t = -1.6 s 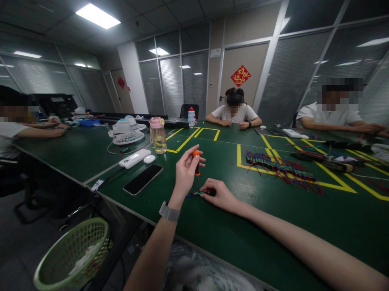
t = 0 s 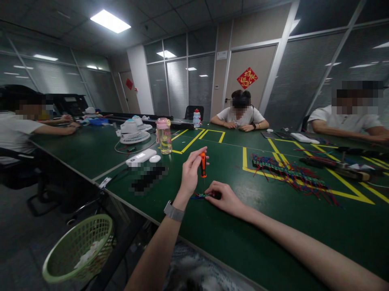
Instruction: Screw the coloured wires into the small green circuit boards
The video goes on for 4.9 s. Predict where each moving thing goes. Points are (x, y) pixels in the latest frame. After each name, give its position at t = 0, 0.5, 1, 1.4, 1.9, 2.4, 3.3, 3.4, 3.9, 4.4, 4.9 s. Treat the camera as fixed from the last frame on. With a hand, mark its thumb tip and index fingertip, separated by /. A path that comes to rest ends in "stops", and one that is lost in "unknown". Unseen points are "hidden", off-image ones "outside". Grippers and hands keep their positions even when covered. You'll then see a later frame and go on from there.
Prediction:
left hand: (201, 156)/(206, 149) (203, 156)/(208, 152) (208, 160)/(207, 149) (205, 159)/(206, 151) (206, 159)/(210, 152) (202, 158)/(208, 149) (203, 157)/(209, 151) (204, 158)/(207, 151) (207, 160)/(209, 152) stops

